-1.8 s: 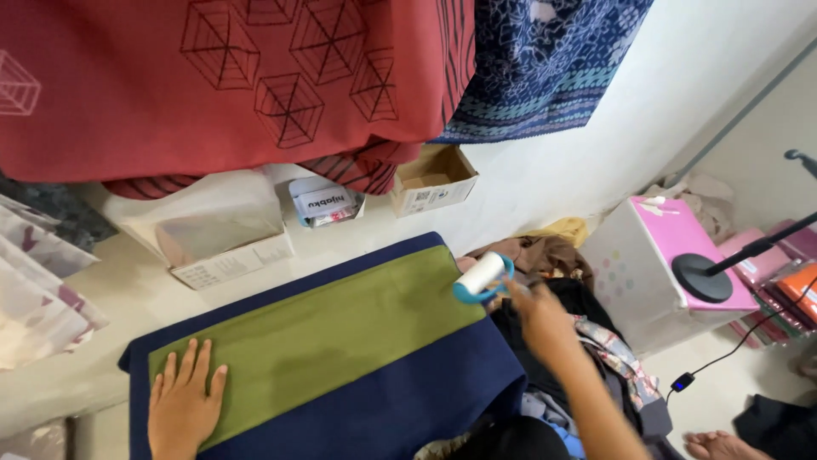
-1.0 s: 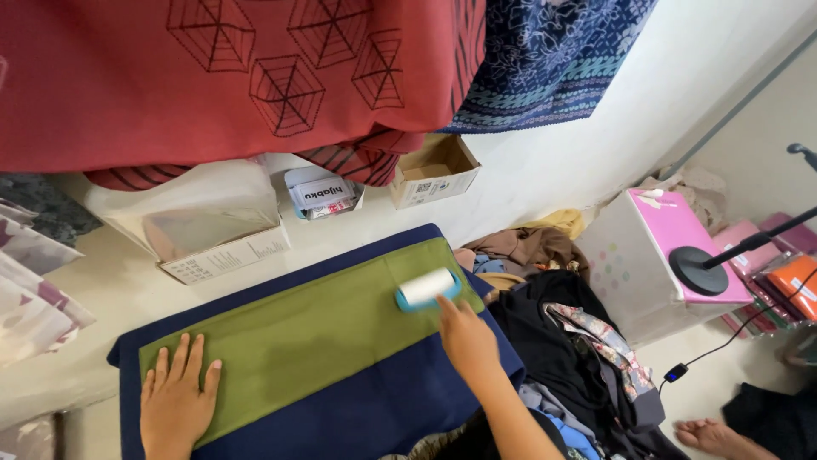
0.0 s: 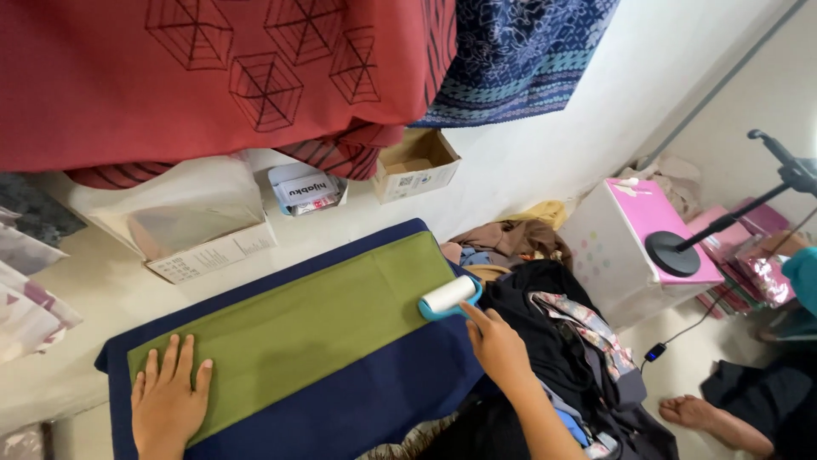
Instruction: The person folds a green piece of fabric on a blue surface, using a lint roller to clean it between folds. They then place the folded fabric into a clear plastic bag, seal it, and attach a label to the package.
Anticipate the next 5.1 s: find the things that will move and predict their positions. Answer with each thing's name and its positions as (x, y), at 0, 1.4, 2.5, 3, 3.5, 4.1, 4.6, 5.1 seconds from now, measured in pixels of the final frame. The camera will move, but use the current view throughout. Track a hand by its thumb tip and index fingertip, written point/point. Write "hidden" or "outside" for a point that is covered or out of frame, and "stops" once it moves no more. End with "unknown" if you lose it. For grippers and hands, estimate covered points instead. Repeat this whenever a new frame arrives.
olive green fabric: (301, 332) (301, 332) (362, 306) (370, 296) (376, 297) (386, 299) stops
blue lint roller: (452, 300) (429, 175) stops
left hand: (209, 367)/(185, 340) (159, 396)/(124, 413) (299, 301)/(297, 288) (447, 276)/(433, 280) (456, 269)/(446, 276) (371, 284)/(360, 272) (384, 305)/(353, 277) (315, 282)/(307, 288)
right hand: (468, 326)/(464, 304) (298, 340)/(291, 303) (362, 287)/(357, 268) (457, 256)/(427, 254) (462, 253)/(438, 249) (437, 260)/(436, 240) (393, 282)/(417, 244) (349, 343)/(359, 317)

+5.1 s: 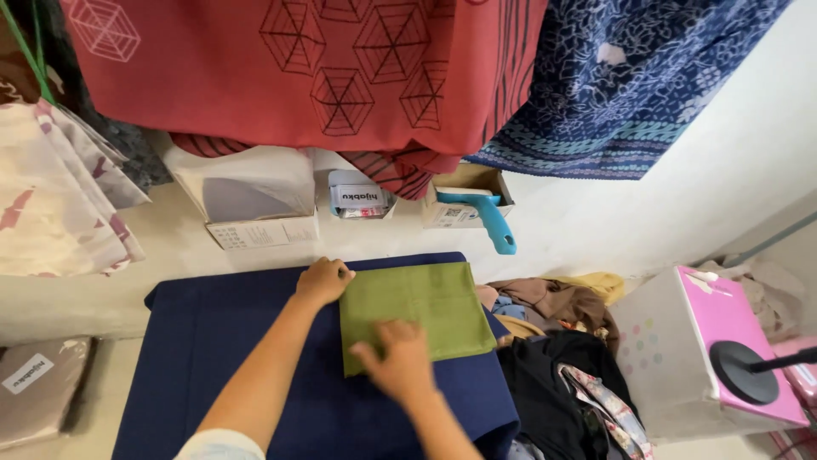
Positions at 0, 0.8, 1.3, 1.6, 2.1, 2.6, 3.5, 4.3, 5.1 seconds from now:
olive green fabric: (411, 314) (389, 336) (343, 329) (319, 329) (327, 349) stops
blue lint roller: (477, 206) (477, 206) (477, 206) (477, 206) (477, 206) (477, 206) (473, 181) (354, 288) (361, 298)
left hand: (350, 275)/(342, 279) (342, 300)/(353, 295) (286, 282)/(277, 269) (286, 406)/(279, 392) (327, 381)/(314, 345) (346, 398)/(330, 350) (388, 422)/(393, 374) outside/(384, 413) outside/(385, 412)
right hand: (361, 344)/(378, 322) (435, 377)/(426, 363) (409, 272)/(410, 263) (403, 372)/(386, 366) (355, 363)/(355, 336) (341, 342)/(348, 308) (484, 198)/(498, 182) (363, 323)/(369, 296) (371, 328)/(377, 302)

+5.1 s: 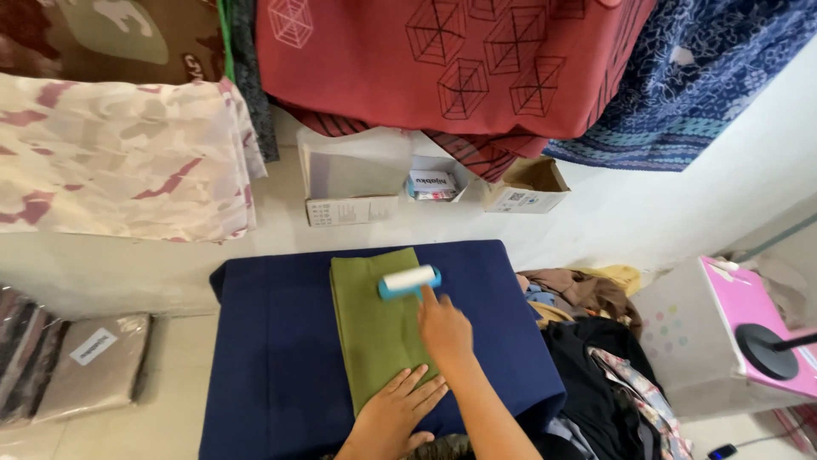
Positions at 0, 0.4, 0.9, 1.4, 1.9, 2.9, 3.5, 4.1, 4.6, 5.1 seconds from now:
olive green fabric: (387, 330) (387, 330) (387, 330) (387, 330) (387, 330) (387, 330) (387, 330) (387, 330) (386, 328) (409, 282)
blue lint roller: (411, 284) (404, 278) (352, 269) (399, 345) (393, 334) (454, 354) (568, 197) (546, 196) stops
left hand: (430, 438)/(445, 386) (406, 434)/(403, 387) (406, 432)/(396, 383) (377, 399)/(366, 368) (364, 302)/(358, 277) (363, 300)/(356, 273) (358, 307)/(351, 278) (352, 305)/(339, 275) (344, 299)/(326, 308) (367, 280)/(360, 264)
right hand: (423, 311)/(427, 287) (422, 303)/(422, 280) (365, 296)/(362, 271) (422, 391)/(414, 357) (411, 381)/(407, 350) (475, 399)/(471, 369) (589, 254)/(593, 225) (622, 234)/(617, 224) (403, 283)/(416, 285) (453, 268)/(445, 247)

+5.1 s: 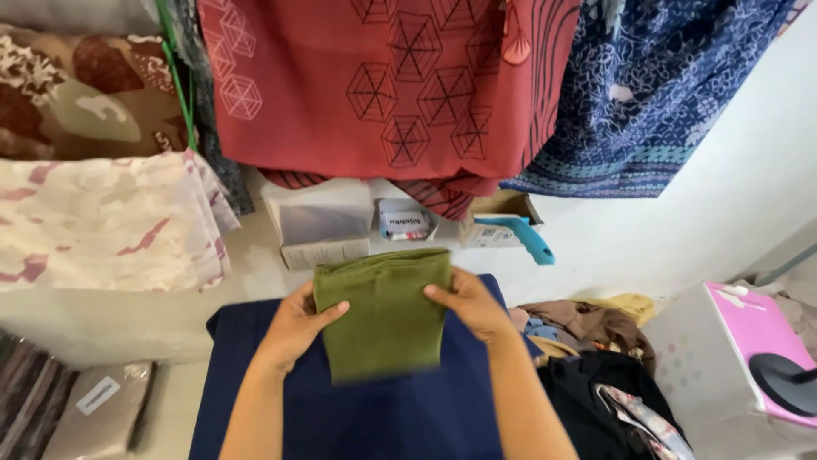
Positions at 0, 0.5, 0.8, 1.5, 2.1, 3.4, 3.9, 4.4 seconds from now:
olive green fabric: (383, 313) (388, 415) (385, 391) (379, 360) (381, 360) (387, 368) stops
blue lint roller: (513, 229) (513, 229) (513, 229) (513, 229) (513, 229) (499, 220) (499, 275) (380, 360)
left hand: (345, 313)/(340, 298) outside (338, 442)/(346, 412) (337, 356)/(333, 368) (344, 357)/(328, 364) (373, 365)/(355, 333) (291, 394)/(291, 374) (343, 371)/(345, 345)
right hand: (429, 298)/(422, 278) (453, 451)/(423, 442) (464, 417)/(437, 404) (421, 340)/(424, 340) (425, 345)/(435, 330) (507, 226)/(528, 201) (543, 326)/(536, 281) (430, 348)/(394, 342)

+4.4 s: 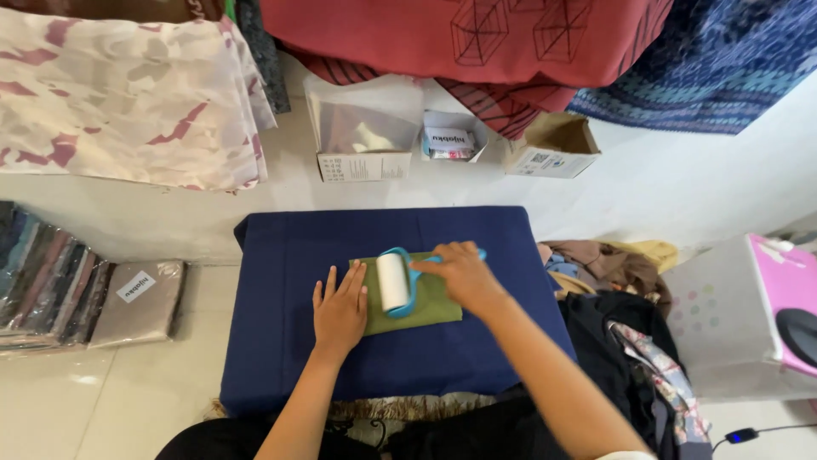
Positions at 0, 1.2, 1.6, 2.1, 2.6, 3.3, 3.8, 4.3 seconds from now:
olive green fabric: (408, 294) (408, 294) (408, 294) (405, 289) (418, 260) (396, 289) stops
blue lint roller: (400, 282) (396, 296) (459, 288) (509, 257) (505, 258) (390, 273) (452, 288) (423, 259)
left hand: (363, 289)/(365, 264) (365, 287)/(366, 263) (367, 285)/(366, 262) (403, 264)/(394, 246) (418, 259)/(409, 241) (363, 265)/(368, 250) stops
right hand: (451, 275)/(415, 266) (448, 287)/(417, 281) (516, 287)/(480, 278) (530, 292)/(530, 267) (530, 292)/(529, 268) (442, 282)/(420, 264) (500, 294)/(469, 275) (467, 267)/(440, 246)

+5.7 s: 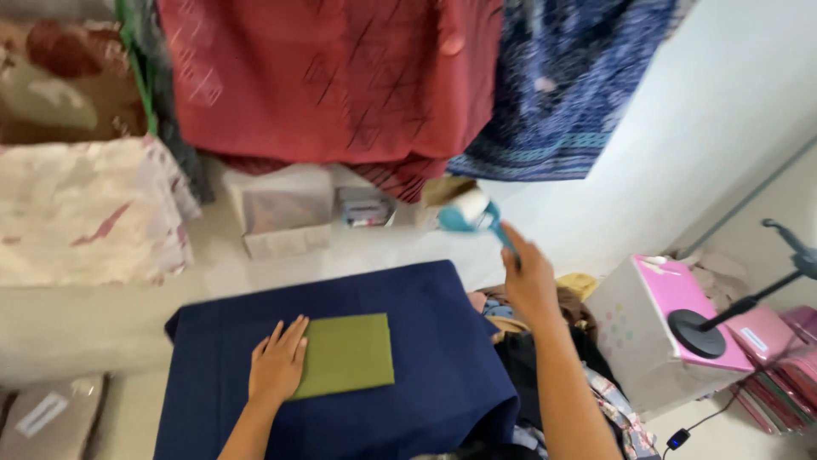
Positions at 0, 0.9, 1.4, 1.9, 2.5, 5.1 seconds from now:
olive green fabric: (341, 354) (342, 352) (343, 340) (356, 401) (351, 380) hidden
left hand: (306, 341)/(304, 319) (310, 340)/(291, 309) (316, 343)/(307, 315) (305, 441)/(315, 429) (317, 381)/(305, 403) (215, 127)/(209, 133)
right hand: (502, 256)/(499, 227) (378, 333)/(395, 313) (379, 338)/(388, 299) (418, 415)/(402, 406) (387, 356)/(395, 359) unknown

